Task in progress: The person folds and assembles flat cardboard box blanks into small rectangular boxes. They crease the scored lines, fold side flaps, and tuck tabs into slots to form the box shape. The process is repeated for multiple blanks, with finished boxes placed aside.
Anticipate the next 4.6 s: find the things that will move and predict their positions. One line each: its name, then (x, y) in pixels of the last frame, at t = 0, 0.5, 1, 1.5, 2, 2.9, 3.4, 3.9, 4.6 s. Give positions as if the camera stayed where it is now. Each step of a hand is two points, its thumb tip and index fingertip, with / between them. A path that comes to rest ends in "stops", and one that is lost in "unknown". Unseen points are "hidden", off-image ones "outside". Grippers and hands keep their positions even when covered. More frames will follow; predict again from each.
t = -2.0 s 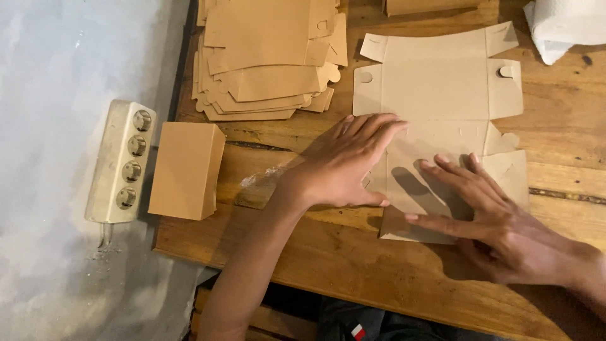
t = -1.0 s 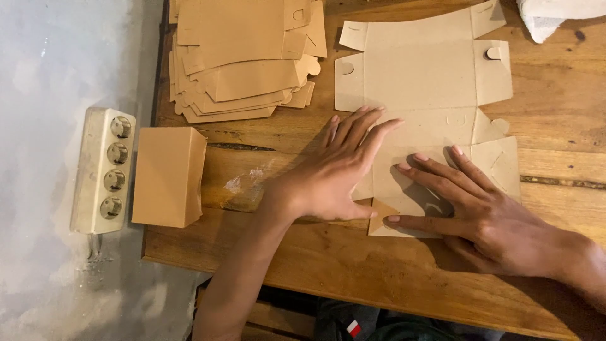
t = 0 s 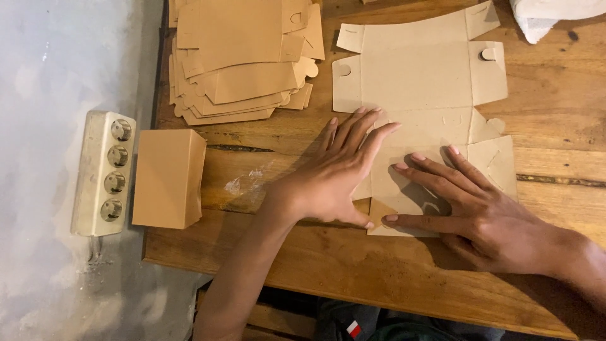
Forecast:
cardboard box blank: (419, 122) (419, 123) (419, 123) (418, 122) (419, 123) (426, 120) (435, 111) (439, 105) (435, 104)
left hand: (370, 234)/(394, 125) (372, 220)/(395, 122) (371, 200)/(394, 118) (369, 234)/(397, 121) (369, 236)/(396, 127) (375, 227)/(380, 204) (391, 196)/(367, 191) (378, 182)/(376, 137) (434, 219)/(451, 170)
right hand: (438, 228)/(387, 219) (437, 229)/(387, 220) (436, 228)/(387, 219) (436, 228)/(388, 221) (503, 217)/(452, 199) (495, 229)/(480, 206) (491, 189)/(521, 194) (476, 181)/(508, 182) (481, 189)/(499, 177)

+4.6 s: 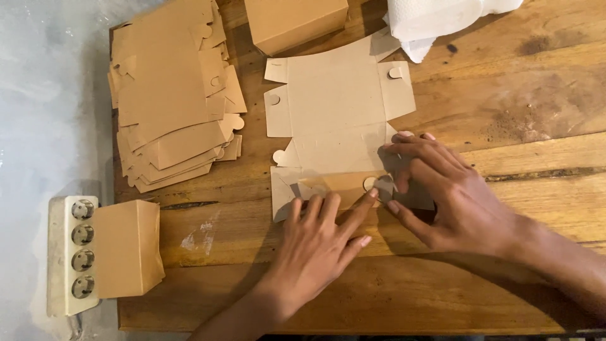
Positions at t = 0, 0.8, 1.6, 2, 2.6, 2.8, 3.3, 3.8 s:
cardboard box blank: (339, 135) (339, 143) (341, 144) (341, 144) (340, 146) (340, 148) (336, 141) (337, 140)
left hand: (368, 238)/(372, 189) (397, 267)/(383, 210) (399, 266)/(384, 209) (403, 263)/(377, 200) (410, 264)/(385, 211) (409, 263)/(385, 216) (398, 248)/(387, 216) (396, 243)/(386, 216)
right hand: (388, 207)/(402, 192) (391, 208)/(383, 147) (393, 208)/(384, 146) (396, 215)/(382, 147) (393, 214)/(382, 146) (392, 199)/(380, 145) (389, 185)/(358, 138) (390, 204)/(359, 139)

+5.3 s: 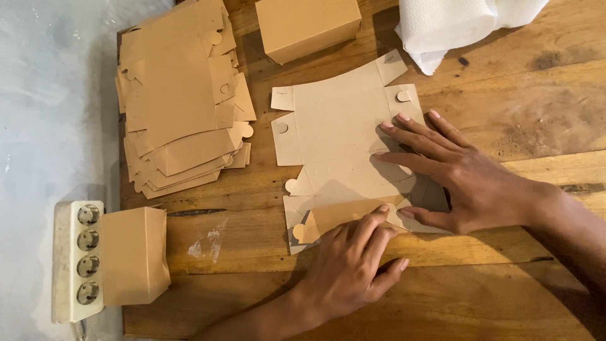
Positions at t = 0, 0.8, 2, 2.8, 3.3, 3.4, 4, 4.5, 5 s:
left hand: (407, 259)/(389, 235) (295, 226)/(296, 205) (319, 231)/(304, 208) (311, 213)/(302, 205) (322, 237)/(304, 206) (323, 240)/(304, 206) (314, 218)/(302, 203) (316, 220)/(302, 202) (321, 239)/(306, 203)
right hand: (402, 216)/(373, 155) (404, 201)/(372, 155) (384, 233)/(326, 222) stops

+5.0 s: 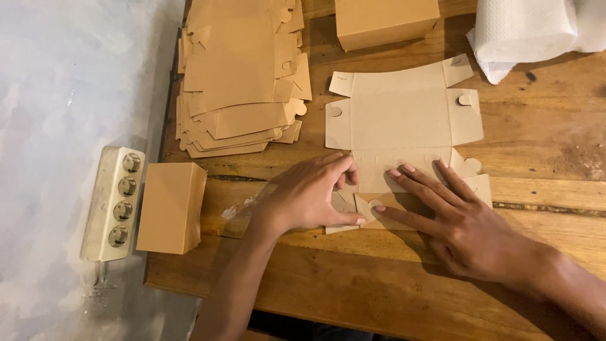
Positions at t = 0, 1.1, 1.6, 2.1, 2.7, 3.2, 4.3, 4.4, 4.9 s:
cardboard box blank: (402, 148) (403, 147) (404, 148) (403, 148) (402, 148) (403, 148) (417, 166) (418, 172) (454, 213)
left hand: (362, 225)/(350, 189) (363, 221)/(351, 186) (361, 211)/(350, 186) (361, 214)/(351, 178) (359, 219)/(353, 174) (356, 202)/(350, 177) (368, 246)/(380, 250) (377, 257)/(384, 259) (492, 319)/(488, 317)
right hand: (426, 229)/(377, 206) (424, 230)/(380, 206) (425, 230)/(380, 205) (426, 232)/(380, 205) (424, 231)/(379, 206) (424, 232)/(382, 204) (469, 223)/(460, 195) (475, 216)/(467, 192) (574, 255)/(570, 271)

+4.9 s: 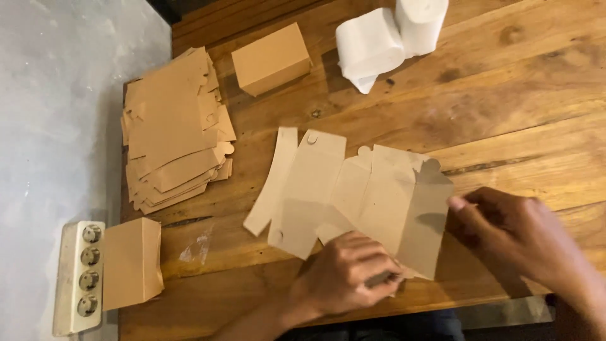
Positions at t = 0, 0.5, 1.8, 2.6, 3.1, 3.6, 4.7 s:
cardboard box blank: (352, 198) (358, 209) (326, 211) (322, 204) (322, 207) (323, 212) (319, 223)
left hand: (401, 275)/(395, 274) (372, 244)/(352, 174) (349, 241)/(329, 164) (342, 253)/(327, 165) (341, 224)/(326, 162) (347, 239)/(323, 162) (312, 220)/(293, 177)
right hand: (452, 205)/(460, 220) (428, 161)/(419, 158) (351, 213)/(327, 161) (361, 283)/(327, 232) (349, 227)/(332, 170) (352, 182)/(349, 133) (360, 239)/(336, 212)

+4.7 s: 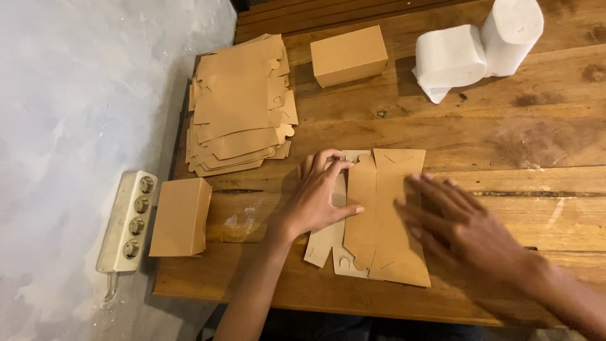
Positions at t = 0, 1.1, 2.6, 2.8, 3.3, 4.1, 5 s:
cardboard box blank: (372, 215) (422, 208) (426, 213) (427, 211) (425, 208) stops
left hand: (362, 211)/(351, 167) (425, 264)/(436, 238) (386, 204)/(390, 192) (382, 197)/(384, 176) (395, 233)/(386, 162) (386, 235)/(373, 149) (385, 218)/(367, 139)
right hand: (417, 237)/(396, 206) (523, 121)/(495, 138) (450, 145)/(428, 137) (431, 172)/(419, 144) (410, 196)/(397, 157) (420, 194)/(404, 156) (419, 193)/(403, 157)

